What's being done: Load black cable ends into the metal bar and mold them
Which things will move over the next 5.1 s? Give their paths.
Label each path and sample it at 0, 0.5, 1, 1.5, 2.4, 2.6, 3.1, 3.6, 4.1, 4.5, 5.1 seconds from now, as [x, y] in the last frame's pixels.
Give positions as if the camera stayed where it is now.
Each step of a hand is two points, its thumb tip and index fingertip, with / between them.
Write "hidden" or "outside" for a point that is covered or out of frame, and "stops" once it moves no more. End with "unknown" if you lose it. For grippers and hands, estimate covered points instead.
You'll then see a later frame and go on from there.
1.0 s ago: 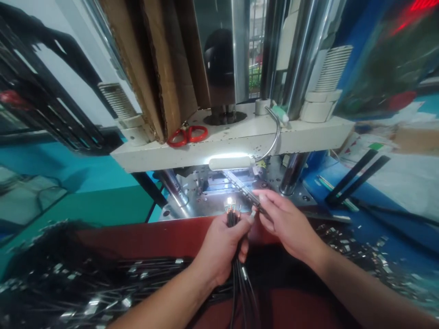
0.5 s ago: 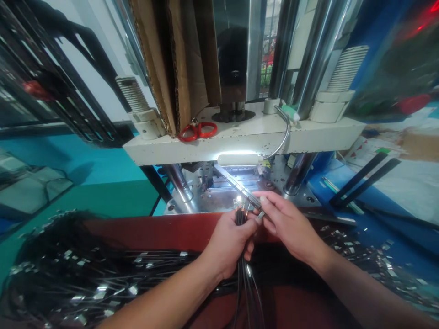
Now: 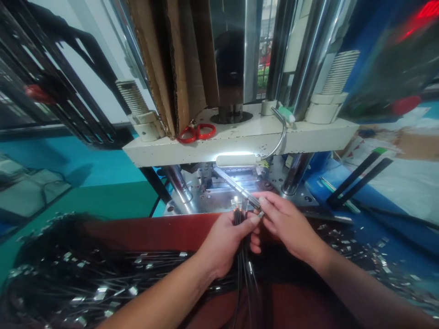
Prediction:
long metal bar: [239, 188] [243, 188] [239, 187] [236, 189] [242, 189] [241, 190] [237, 195] [238, 196] [237, 197] [244, 192] [239, 198]
left hand: [258, 216]/[259, 224] [247, 209]/[243, 215] [253, 214]/[252, 222] [253, 212]/[250, 222] [241, 205]/[245, 208] [239, 203]/[244, 207] [253, 214]/[252, 220] [251, 215]/[251, 220] [250, 212]/[250, 220] [239, 207]/[237, 208] [243, 208]/[243, 219]

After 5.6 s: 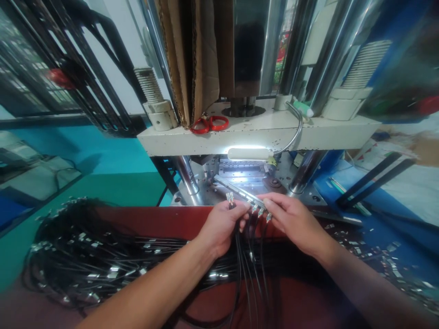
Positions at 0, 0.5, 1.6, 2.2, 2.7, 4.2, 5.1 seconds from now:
long metal bar: [244, 194] [249, 190] [245, 196] [252, 190] [248, 194] stops
bunch of black cables with metal plugs: [246, 253] [251, 249] [247, 252] [254, 247] [250, 249] [256, 246] [254, 249]
left hand: [252, 204]/[250, 214] [242, 198]/[242, 200] [246, 201]/[243, 208] [244, 201]/[242, 198] [244, 200]/[243, 206] [245, 203]/[239, 200] [241, 204]/[234, 208]
right hand: [263, 201]/[254, 197] [270, 194]/[262, 193] [265, 202]/[257, 197] [272, 192]/[262, 191] [269, 195]/[260, 192] [274, 193]/[265, 191] [273, 195]/[262, 194]

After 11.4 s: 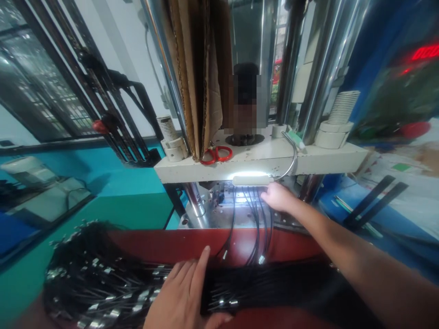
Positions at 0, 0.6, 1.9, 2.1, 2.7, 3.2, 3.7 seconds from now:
long metal bar: [250, 189] [250, 190] [243, 188] [242, 188] [238, 187] [234, 187] [232, 184]
left hand: [225, 315]/[209, 249] [231, 291]/[222, 237] [243, 249]/[244, 231] [242, 247]/[243, 232] [242, 248]/[244, 234] [240, 247]/[243, 235] [234, 242]/[237, 230]
right hand: [259, 191]/[262, 189] [260, 189]/[261, 185] [248, 188]/[249, 187] [244, 187]/[247, 185] [239, 189]/[243, 187] [235, 192]/[239, 188] [230, 188]/[235, 188]

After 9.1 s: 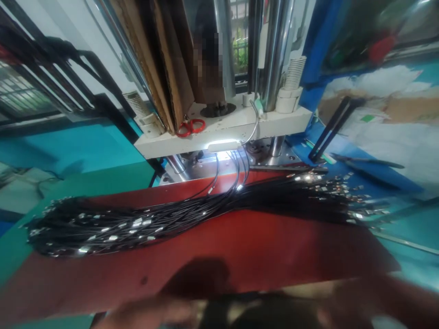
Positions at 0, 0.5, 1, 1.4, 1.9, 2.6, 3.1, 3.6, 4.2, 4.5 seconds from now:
bunch of black cables with metal plugs: [235, 179] [232, 179] [202, 190] [195, 173] stops
few black cables with metal plugs: hidden hidden hidden hidden hidden hidden [204, 198] [205, 191] [217, 190] [216, 189]

